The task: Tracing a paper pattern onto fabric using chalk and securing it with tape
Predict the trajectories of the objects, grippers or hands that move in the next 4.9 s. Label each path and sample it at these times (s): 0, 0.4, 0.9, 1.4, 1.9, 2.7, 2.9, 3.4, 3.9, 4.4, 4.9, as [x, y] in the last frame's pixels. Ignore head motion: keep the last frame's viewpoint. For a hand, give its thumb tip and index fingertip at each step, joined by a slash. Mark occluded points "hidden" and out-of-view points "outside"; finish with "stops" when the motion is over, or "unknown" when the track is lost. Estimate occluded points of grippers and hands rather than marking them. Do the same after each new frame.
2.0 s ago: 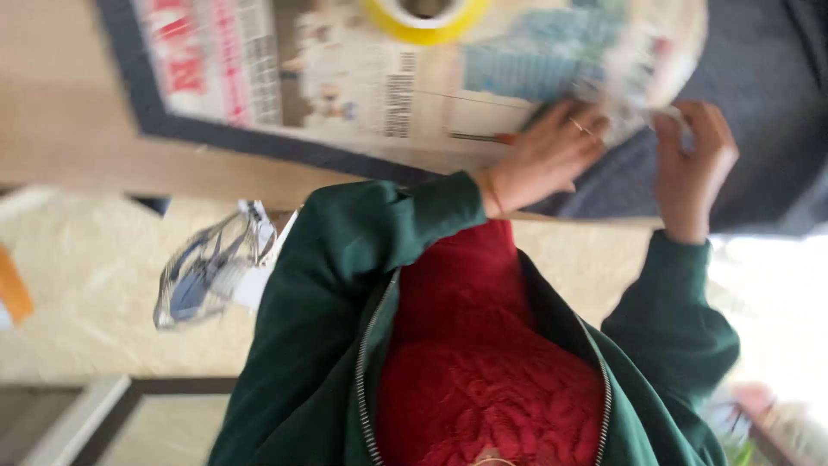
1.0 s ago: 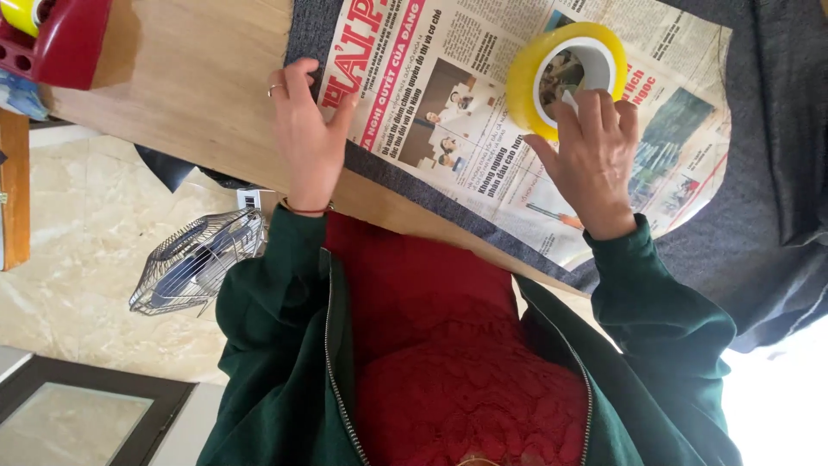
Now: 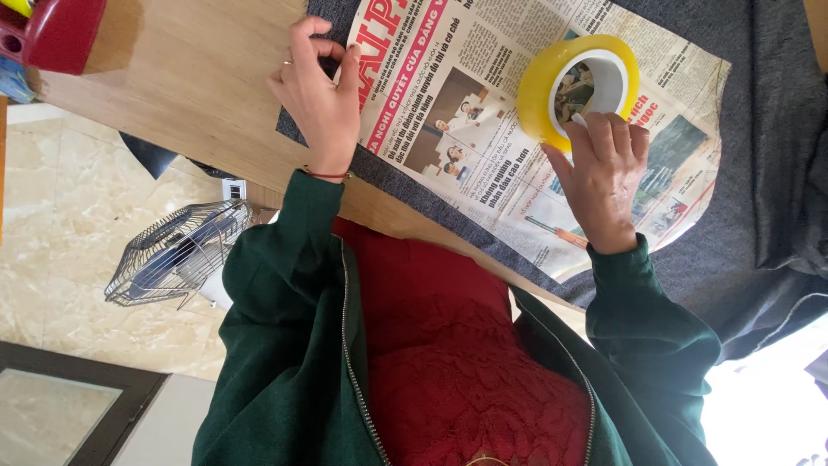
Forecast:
yellow tape roll: [578, 91] [590, 91] [597, 90] [598, 98] [598, 101] [590, 93] [588, 96] [569, 110] [562, 108] [564, 112] [575, 98]
newspaper sleeve pattern: [537, 119] [537, 117] [552, 113] [553, 107] [559, 118] [552, 118] [555, 122] [534, 125] [533, 116] [536, 123] [554, 122]
white tailor's chalk: [578, 119] [587, 120] [594, 118] [596, 129] [595, 131] [591, 126] [590, 128] [571, 133] [553, 139] [564, 132] [575, 125]
left hand: [357, 43]/[328, 35] [351, 46]/[323, 46] [373, 40]/[351, 43] [383, 43]/[351, 37] [481, 195]/[502, 190] [468, 193]/[492, 184] [471, 195]/[494, 186] [470, 197]/[500, 187] [479, 194]/[510, 191] [479, 199]/[508, 194] [474, 197]/[502, 187]
right hand: [542, 139]/[571, 128] [548, 140]/[580, 127] [556, 137]/[585, 126] [556, 147]/[588, 137] [549, 150]/[584, 141] [553, 141]/[576, 135] [553, 144]/[575, 138] [544, 153]/[567, 136] [553, 147]/[560, 146] [545, 150]/[561, 141] [536, 141]/[566, 129]

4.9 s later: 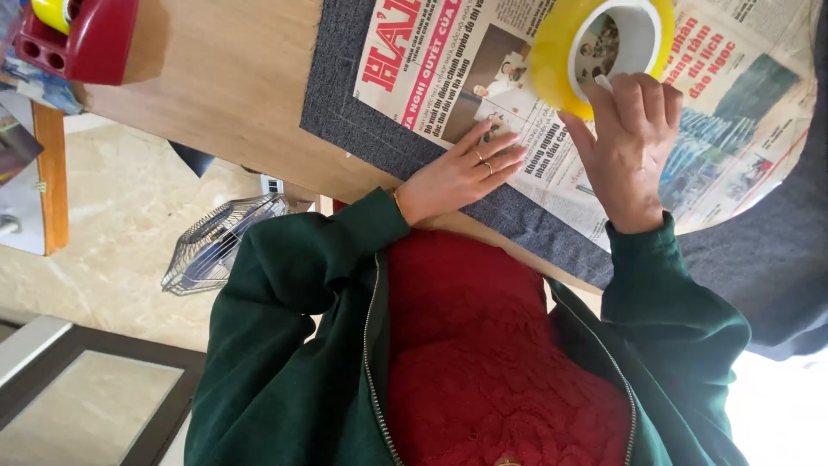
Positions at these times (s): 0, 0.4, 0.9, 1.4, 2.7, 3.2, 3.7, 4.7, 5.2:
white tailor's chalk: [603, 83] [602, 77] [602, 66] [642, 143] [605, 170] [717, 266] outside outside outside
left hand: [495, 173]/[525, 160] [496, 175]/[526, 162] [499, 181]/[524, 163] [418, 49]/outside [370, 57]/[366, 25] [611, 210]/[653, 192] [755, 170]/[804, 114] [792, 105]/outside [812, 106]/outside
right hand: [559, 105]/[593, 89] [563, 102]/[596, 87] [564, 105]/[599, 75] [602, 144]/[619, 123] [596, 180]/[590, 155] [711, 264]/[725, 262] outside outside outside

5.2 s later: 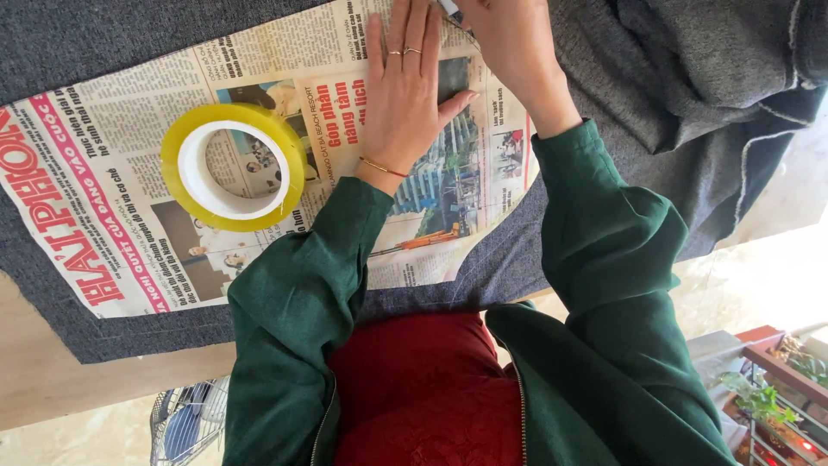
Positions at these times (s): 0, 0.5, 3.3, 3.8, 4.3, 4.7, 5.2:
white tailor's chalk: [449, 9] hidden hidden [543, 73] [530, 70] [570, 102] [566, 121]
left hand: [482, 86]/[435, 4] [482, 87]/[439, 12] [481, 99]/[503, 67] [508, 118]/[508, 74] [520, 132]/[528, 83] [500, 121]/[536, 98] [508, 134]/[543, 116]
right hand: outside outside/[479, 14] unknown

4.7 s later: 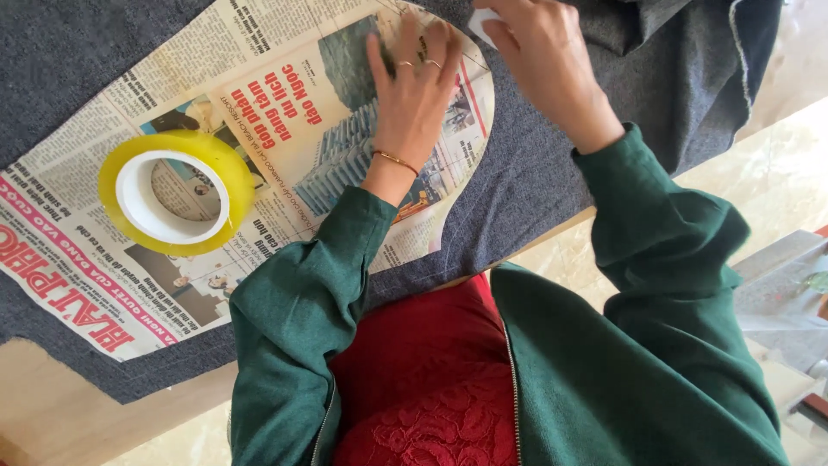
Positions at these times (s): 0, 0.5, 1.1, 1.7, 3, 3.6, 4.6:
white tailor's chalk: [484, 26] [490, 47] [501, 56] [516, 90] [495, 187] [501, 147] [499, 145]
left hand: [431, 71]/[454, 34] [446, 83]/[472, 51] [470, 94]/[484, 66] [479, 104]/[491, 91] [485, 131]/[492, 98] stops
right hand: [496, 21]/[484, 11] [507, 44]/[493, 38] [508, 47]/[508, 37] [525, 83]/[532, 77] [506, 179]/[504, 172] [513, 138]/[519, 136] [502, 143]/[504, 137]

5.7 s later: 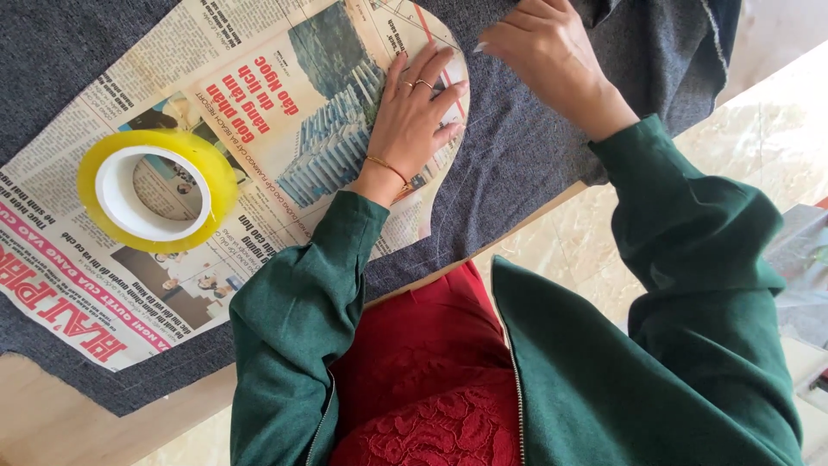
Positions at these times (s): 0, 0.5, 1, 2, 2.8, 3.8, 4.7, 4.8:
white tailor's chalk: [480, 48] [456, 49] [456, 52] [213, 231] [19, 372] outside [35, 367] [46, 365]
left hand: [461, 122]/[463, 89] [461, 123]/[458, 60] [461, 124]/[458, 59] [215, 303]/[180, 295] [164, 295]/[110, 329] [168, 292]/[114, 327] [168, 295]/[78, 325] [167, 295]/[79, 326]
right hand: [476, 44]/[484, 39] [459, 33]/[469, 41] [468, 25]/[476, 44] [206, 230]/[208, 238] [17, 377]/outside outside [17, 359]/[20, 368] [35, 355]/[28, 367]

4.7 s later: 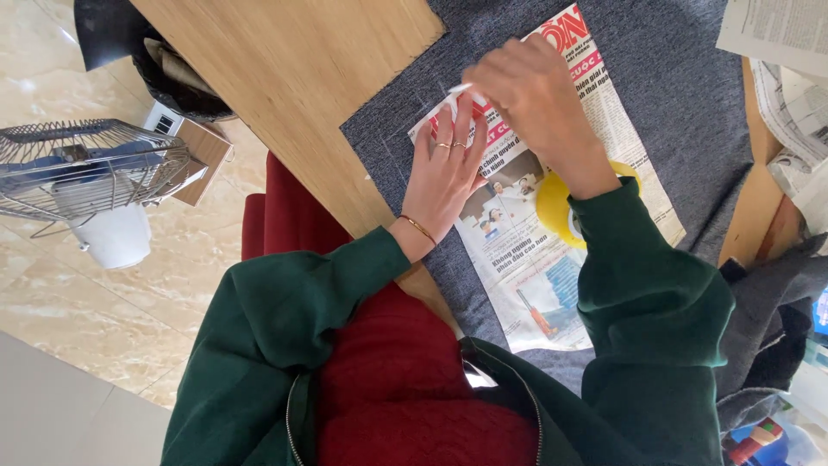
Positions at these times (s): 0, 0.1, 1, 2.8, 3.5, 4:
white tailor's chalk: [462, 89] [455, 93] [511, 50] hidden [570, 10] [581, 1]
left hand: [486, 181]/[480, 116] [485, 180]/[480, 118] [484, 176]/[481, 116] [549, 134]/[558, 65] [549, 131]/[559, 57] [549, 124]/[560, 53]
right hand: [473, 74]/[471, 82] [464, 82]/[464, 84] [503, 43]/[514, 50] unknown

